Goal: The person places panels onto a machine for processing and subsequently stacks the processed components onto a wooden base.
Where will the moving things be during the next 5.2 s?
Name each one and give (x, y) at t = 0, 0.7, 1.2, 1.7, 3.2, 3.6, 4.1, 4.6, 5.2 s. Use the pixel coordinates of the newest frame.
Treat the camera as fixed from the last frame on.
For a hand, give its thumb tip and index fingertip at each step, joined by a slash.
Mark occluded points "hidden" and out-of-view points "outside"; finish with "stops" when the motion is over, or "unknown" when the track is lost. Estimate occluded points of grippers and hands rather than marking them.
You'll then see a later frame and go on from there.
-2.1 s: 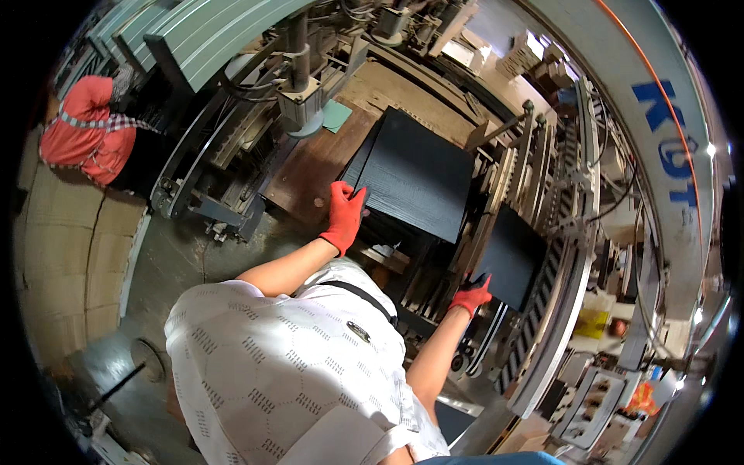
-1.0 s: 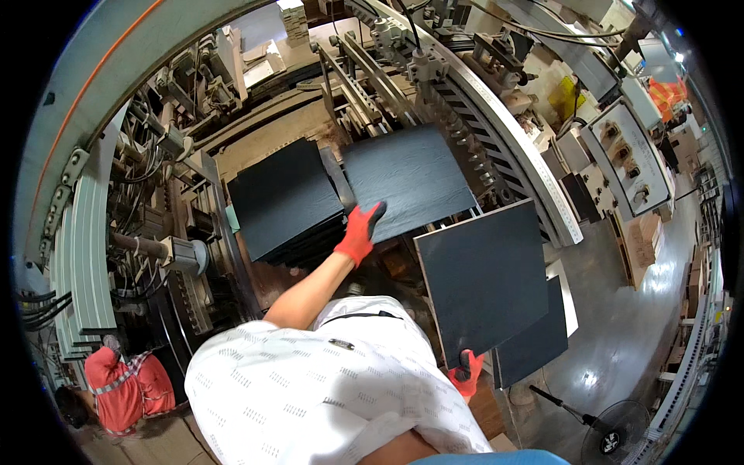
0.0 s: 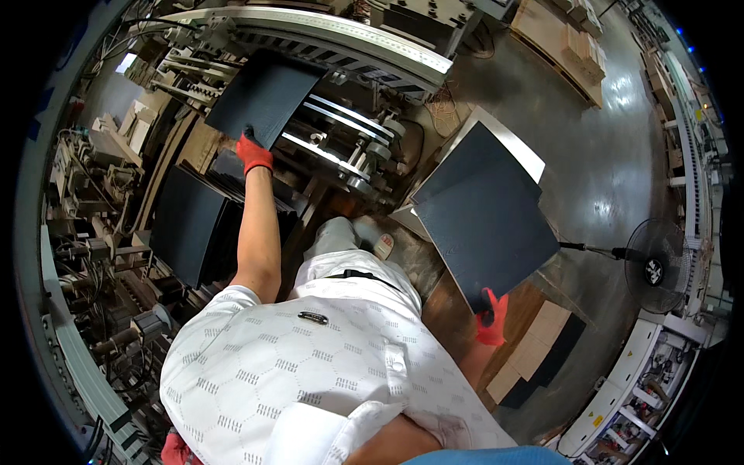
black square panel: (488, 236) (475, 189) (487, 193) (487, 193) (487, 193) (487, 193) (487, 193) hidden hidden
black square panel: (265, 96) (255, 105) (244, 114) (259, 98) (394, 191) (480, 229) (500, 225) (488, 214) (485, 197)
black square panel: (186, 223) (186, 223) (186, 223) (188, 224) (271, 112) (266, 99) (263, 102) (259, 107) (266, 102)
left hand: (250, 128)/(248, 131) (246, 132)/(252, 139) (255, 221)/(231, 230) (205, 259)/(201, 274) (259, 139)/(256, 140) (243, 123)/(244, 127) (244, 126)/(244, 128) (244, 127)/(247, 129) (251, 124)/(258, 140)
right hand: (481, 305)/(490, 284) (495, 242)/(518, 232) (410, 182)/(412, 171) (278, 132)/(270, 124) (423, 280)/(426, 250) (468, 310)/(478, 293) (501, 299)/(503, 294) (495, 278)/(500, 269) (497, 276)/(497, 276)

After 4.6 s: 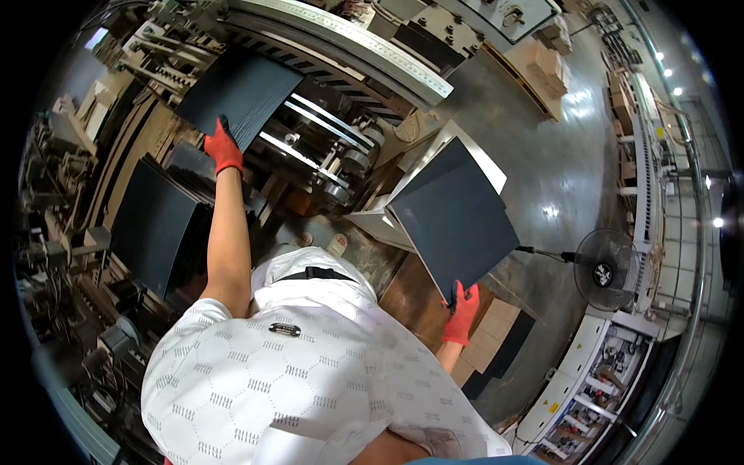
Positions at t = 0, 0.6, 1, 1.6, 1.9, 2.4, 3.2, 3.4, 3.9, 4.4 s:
black square panel: (457, 227) (453, 211) (453, 211) (453, 211) (453, 211) (453, 211) (453, 211) (453, 211) (453, 211) hidden
black square panel: (238, 96) (246, 92) (249, 87) (251, 87) (250, 86) (250, 89) (261, 84) stops
left hand: (220, 116)/(221, 119) (227, 114)/(231, 132) (228, 108)/(226, 119) (231, 111)/(228, 112) (228, 108)/(231, 115) (230, 106)/(233, 115) (295, 142)/(287, 114) (403, 213)/(424, 191) (467, 163)/(473, 153) (451, 140)/(454, 140)
right hand: (460, 285)/(464, 277) (460, 283)/(459, 283) (306, 324)/(307, 327) (340, 308)/(340, 311) (333, 301)/(332, 303) (318, 307)/(316, 305) (356, 301)/(352, 299) (384, 287)/(384, 277) (367, 242)/(383, 229) (393, 225)/(409, 208)

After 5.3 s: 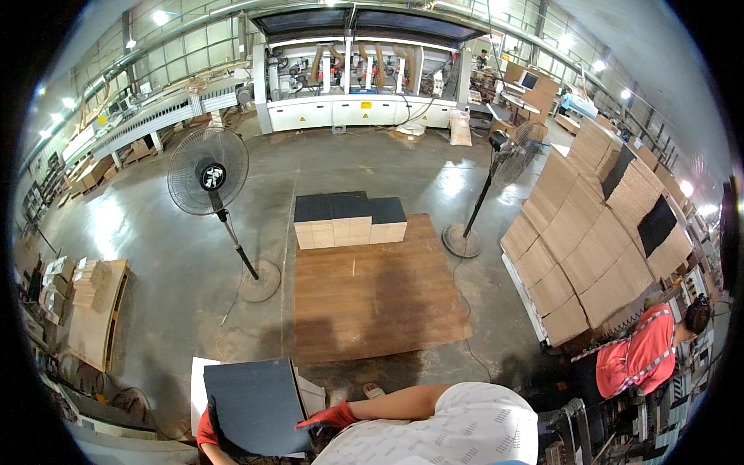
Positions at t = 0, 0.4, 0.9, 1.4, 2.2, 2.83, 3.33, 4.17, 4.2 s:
stack of black panels: (256, 407) (263, 395) (273, 384) (267, 372) (242, 375) (247, 382) (244, 379) (239, 393) (238, 392)
left hand: (208, 399)/(220, 396) (229, 420)/(232, 411) (224, 374)/(199, 366) (217, 349)/(220, 337) (213, 437)/(193, 420) (219, 438)/(195, 427) (216, 436)/(197, 425) (204, 443)/(187, 421) (205, 443)/(189, 421)
right hand: (306, 426)/(296, 422) (328, 387)/(302, 377) (329, 365)/(319, 370) (297, 362)/(292, 343) (298, 345)/(293, 337) (302, 355)/(294, 335) (300, 358)/(297, 345) (273, 354)/(268, 329) (273, 353)/(267, 330)

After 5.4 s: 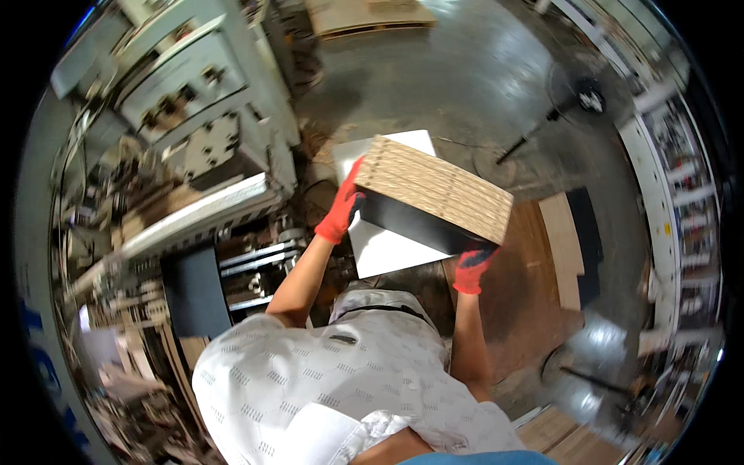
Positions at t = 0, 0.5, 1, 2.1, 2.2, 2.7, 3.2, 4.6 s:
stack of black panels: (430, 200) (438, 198) (441, 206) (419, 241) (422, 241) (458, 285) (511, 305) (601, 270)
left hand: (363, 193)/(359, 165) (365, 199)/(375, 158) (371, 209)/(377, 165) (357, 198)/(368, 189) (360, 191)/(372, 179) (413, 198)/(431, 198) (508, 231)/(517, 233) (597, 218)/(591, 207)
right hand: (471, 252)/(495, 242) (468, 244)/(491, 239) (468, 244)/(487, 237) (450, 300)/(472, 287) (437, 296)/(458, 289) (451, 364)/(463, 355) (480, 380)/(482, 367) (586, 325)/(589, 316)

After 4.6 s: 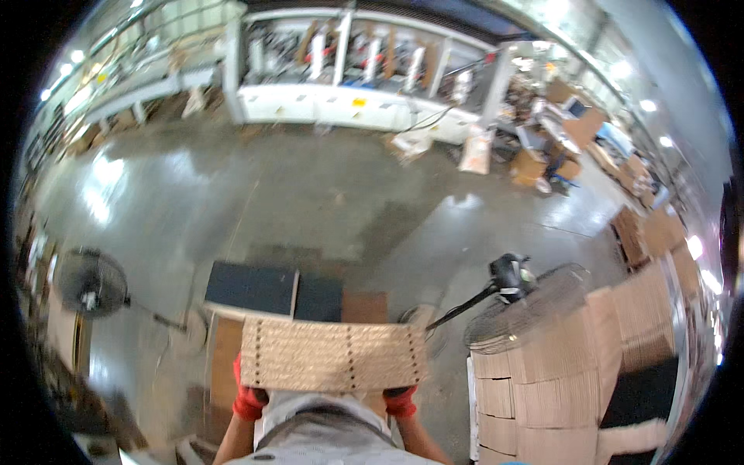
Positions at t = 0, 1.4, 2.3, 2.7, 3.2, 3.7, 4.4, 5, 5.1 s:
stack of black panels: (334, 356) (335, 346) (348, 343) (352, 333) (337, 325) (344, 317) (362, 315) (355, 307) (354, 307)
left hand: (256, 376)/(252, 351) (297, 327)/(297, 331) (316, 323)/(317, 327) (322, 314)/(320, 318) (311, 305)/(309, 311) (322, 305)/(313, 306) (334, 332)/(336, 337) (325, 325)/(326, 331) (325, 323)/(324, 331)
right hand: (394, 383)/(390, 365) (378, 336)/(374, 335) (383, 336)/(377, 337) (390, 325)/(381, 327) (375, 318)/(376, 318) (383, 310)/(377, 320) (390, 311)/(384, 302) (375, 294)/(378, 292) (375, 295)/(377, 294)

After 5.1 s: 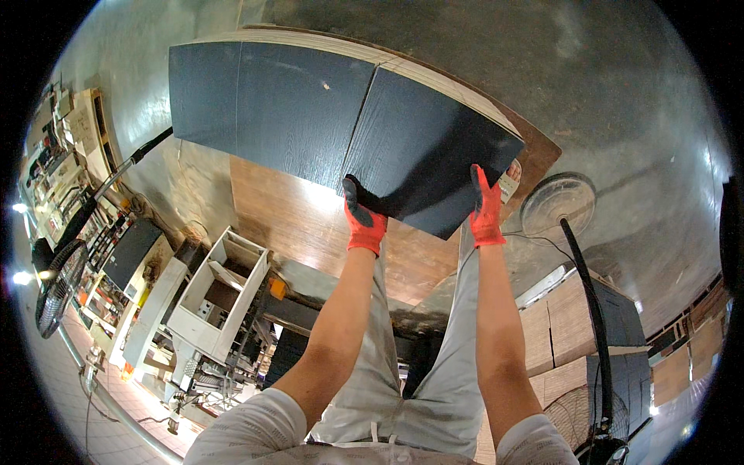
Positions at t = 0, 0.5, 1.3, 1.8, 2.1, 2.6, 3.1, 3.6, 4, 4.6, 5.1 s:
black square panel: hidden hidden (430, 149) (464, 176) (496, 213) (519, 186) (493, 151) stops
stack of black panels: (427, 151) (426, 150) (397, 151) stops
left hand: (343, 184)/(351, 170) (339, 185)/(353, 168) (348, 189)/(336, 181) (396, 207)/(389, 195) (503, 169)/(496, 135) (496, 126)/(500, 109) (495, 135)/(496, 114) (501, 140)/(503, 118) stops
right hand: (474, 178)/(486, 159) (471, 194)/(476, 164) (476, 176)/(484, 180) (511, 206)/(498, 203) (539, 243)/(534, 234) (556, 212)/(543, 216) (517, 167)/(528, 173) (520, 168)/(537, 166) (513, 166)/(529, 163) (511, 169)/(529, 164) (513, 173)/(532, 166)

